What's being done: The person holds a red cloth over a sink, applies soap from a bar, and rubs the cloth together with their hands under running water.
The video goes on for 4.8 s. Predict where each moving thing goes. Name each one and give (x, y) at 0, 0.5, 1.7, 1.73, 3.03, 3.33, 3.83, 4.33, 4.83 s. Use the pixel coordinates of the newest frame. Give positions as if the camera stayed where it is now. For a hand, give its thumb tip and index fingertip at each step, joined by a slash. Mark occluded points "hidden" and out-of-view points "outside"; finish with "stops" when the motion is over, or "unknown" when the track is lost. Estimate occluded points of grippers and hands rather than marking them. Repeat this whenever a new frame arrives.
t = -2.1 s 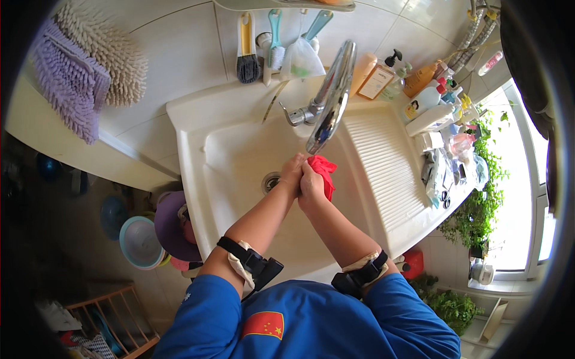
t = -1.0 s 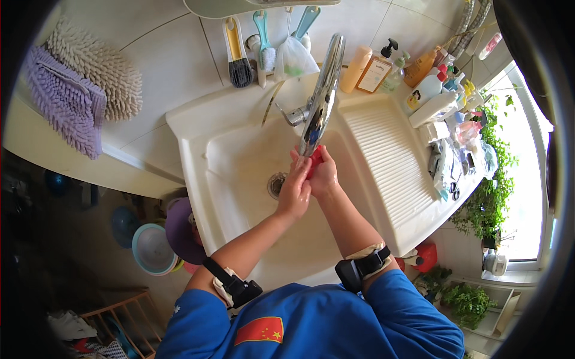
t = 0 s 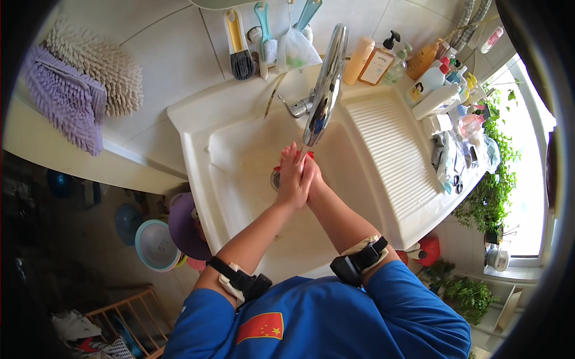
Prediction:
red cloth: (308, 156) (304, 162) (301, 161) (302, 161) (303, 165) (309, 164) (310, 158) (298, 162) (296, 166)
left hand: (310, 169)/(301, 148) (302, 177)/(310, 154) (280, 153)/(276, 145) (281, 155)/(277, 147) (298, 153)/(288, 145) (292, 155)/(286, 140) (299, 151)/(288, 131) (293, 179)/(292, 161) (283, 179)/(283, 160)
right hand: (300, 150)/(290, 153) (314, 148)/(293, 150) (289, 158)/(282, 159) (290, 158)/(284, 160) (307, 151)/(294, 143) (292, 157)/(279, 152) (295, 150)/(281, 149) (312, 141)/(299, 136) (308, 142)/(296, 140)

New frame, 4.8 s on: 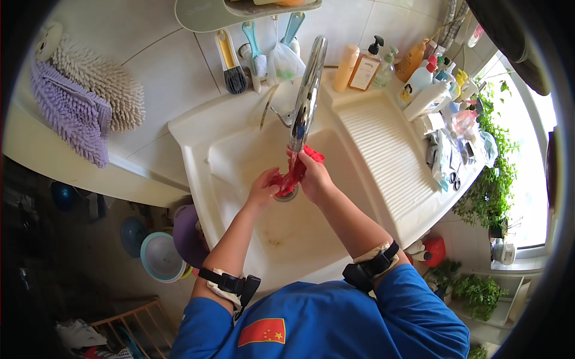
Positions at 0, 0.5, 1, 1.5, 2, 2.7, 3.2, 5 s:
red cloth: (293, 172) (292, 167) (290, 168) (298, 178) (316, 166) (307, 160) (298, 169) (306, 162)
left hand: (281, 185)/(281, 167) (287, 187)/(289, 178) (275, 162)/(282, 151) (288, 185)/(287, 169) (308, 169)/(306, 176) (301, 156)/(293, 144) (293, 155)/(297, 163) (296, 167)/(296, 153)
right hand: (302, 149)/(292, 148) (299, 145)/(289, 139) (308, 157)/(295, 157) (297, 163)/(294, 163) (306, 161)/(299, 158) (301, 154)/(283, 151) (298, 156)/(293, 161) (302, 157)/(284, 160)

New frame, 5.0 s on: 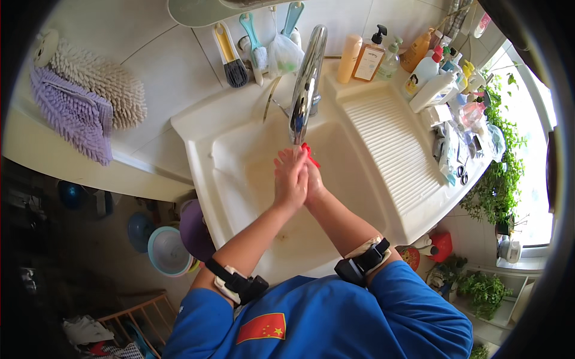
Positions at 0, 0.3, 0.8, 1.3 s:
red cloth: (308, 155) (299, 162) (295, 173) (296, 180)
left hand: (299, 161)/(298, 146) (302, 171)/(294, 156) (291, 161)/(293, 165) (296, 148)/(289, 160)

